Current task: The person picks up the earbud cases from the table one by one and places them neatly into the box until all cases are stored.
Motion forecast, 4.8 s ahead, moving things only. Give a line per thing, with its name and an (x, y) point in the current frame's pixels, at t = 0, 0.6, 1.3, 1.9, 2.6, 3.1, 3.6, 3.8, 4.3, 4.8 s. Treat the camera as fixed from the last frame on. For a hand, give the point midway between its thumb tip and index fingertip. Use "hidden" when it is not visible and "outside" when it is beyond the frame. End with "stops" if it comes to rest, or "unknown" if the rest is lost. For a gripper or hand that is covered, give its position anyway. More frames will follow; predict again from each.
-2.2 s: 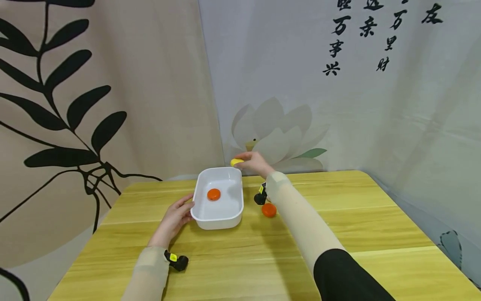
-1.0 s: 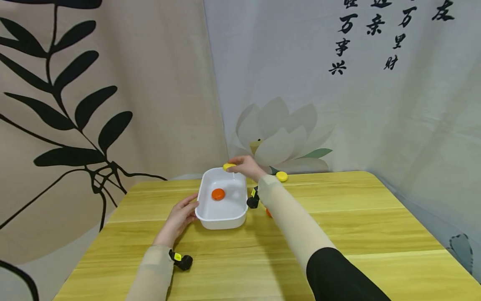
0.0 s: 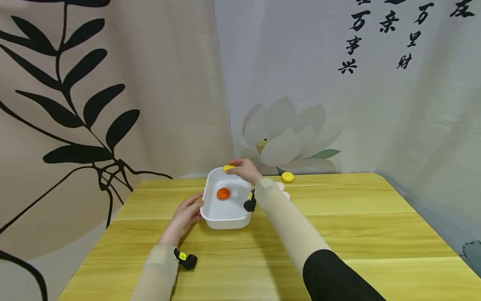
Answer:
yellow round earbud case: (228, 169) (229, 171) (227, 179) (223, 185) stops
right hand: (223, 168) (222, 171) (220, 179) (221, 180) (260, 163) (280, 183) (278, 192) stops

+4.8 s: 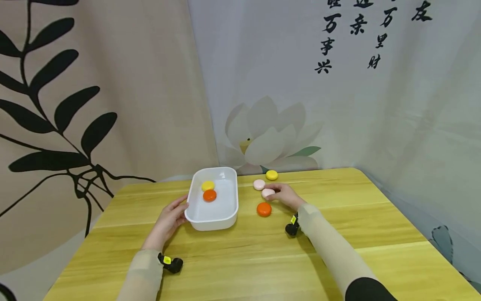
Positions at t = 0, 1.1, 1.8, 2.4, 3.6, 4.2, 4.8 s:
pale pink round earbud case: (268, 193) (271, 181) (273, 179) (273, 174) (274, 166) (272, 163) (268, 160)
right hand: (260, 192) (263, 179) (265, 178) (266, 173) (266, 165) (265, 161) (260, 159)

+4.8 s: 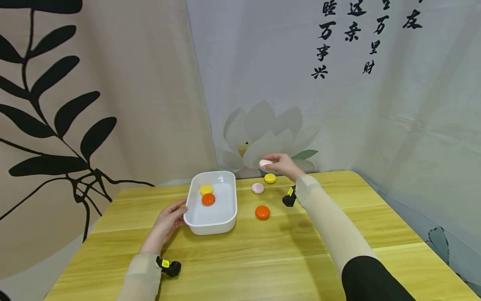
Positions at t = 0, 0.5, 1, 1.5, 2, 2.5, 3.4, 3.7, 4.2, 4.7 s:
pale pink round earbud case: (266, 163) (260, 163) (256, 161) (245, 159) (239, 158) (233, 160) (225, 165) (220, 168) (217, 171) (216, 171)
right hand: (259, 162) (253, 162) (248, 161) (239, 159) (232, 158) (226, 159) (218, 164) (214, 167) (210, 170) (209, 170)

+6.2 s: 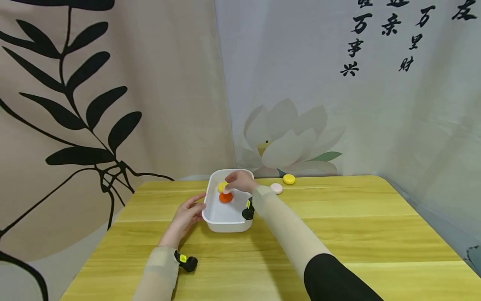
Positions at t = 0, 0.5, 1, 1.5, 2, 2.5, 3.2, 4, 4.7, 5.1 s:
pale pink round earbud case: (227, 189) (241, 210) stops
orange round earbud case: (281, 215) (281, 215) (281, 215) (281, 215) (281, 215) (281, 215) (282, 214) (282, 211) (283, 202) (284, 195)
right hand: (221, 184) (222, 181) (236, 166) (267, 172) (274, 192) (275, 203) (273, 213) (273, 209) (275, 200) (276, 194)

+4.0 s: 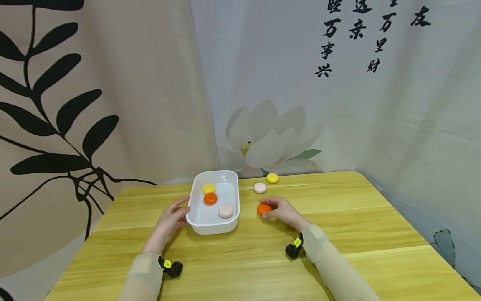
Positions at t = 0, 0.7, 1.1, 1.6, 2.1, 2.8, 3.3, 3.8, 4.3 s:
orange round earbud case: (265, 209) (265, 200) (266, 193) (267, 188) (268, 183) (266, 176) (264, 171) (260, 166) (255, 161)
right hand: (256, 208) (258, 199) (259, 193) (260, 187) (261, 182) (258, 176) (256, 170) (253, 165) (247, 161)

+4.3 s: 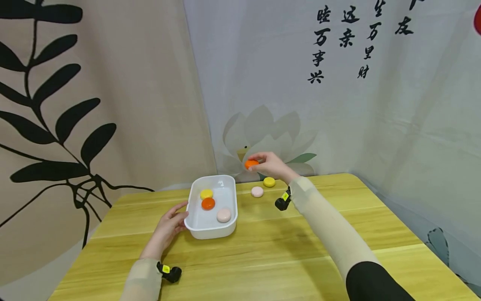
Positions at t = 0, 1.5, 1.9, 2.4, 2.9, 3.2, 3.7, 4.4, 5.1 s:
orange round earbud case: (252, 165) (234, 165) (234, 165) (230, 167) (228, 169) (227, 171) (226, 174) (223, 175) (218, 175)
right hand: (244, 165) (227, 165) (227, 165) (224, 166) (222, 168) (220, 170) (219, 174) (216, 174) (212, 176)

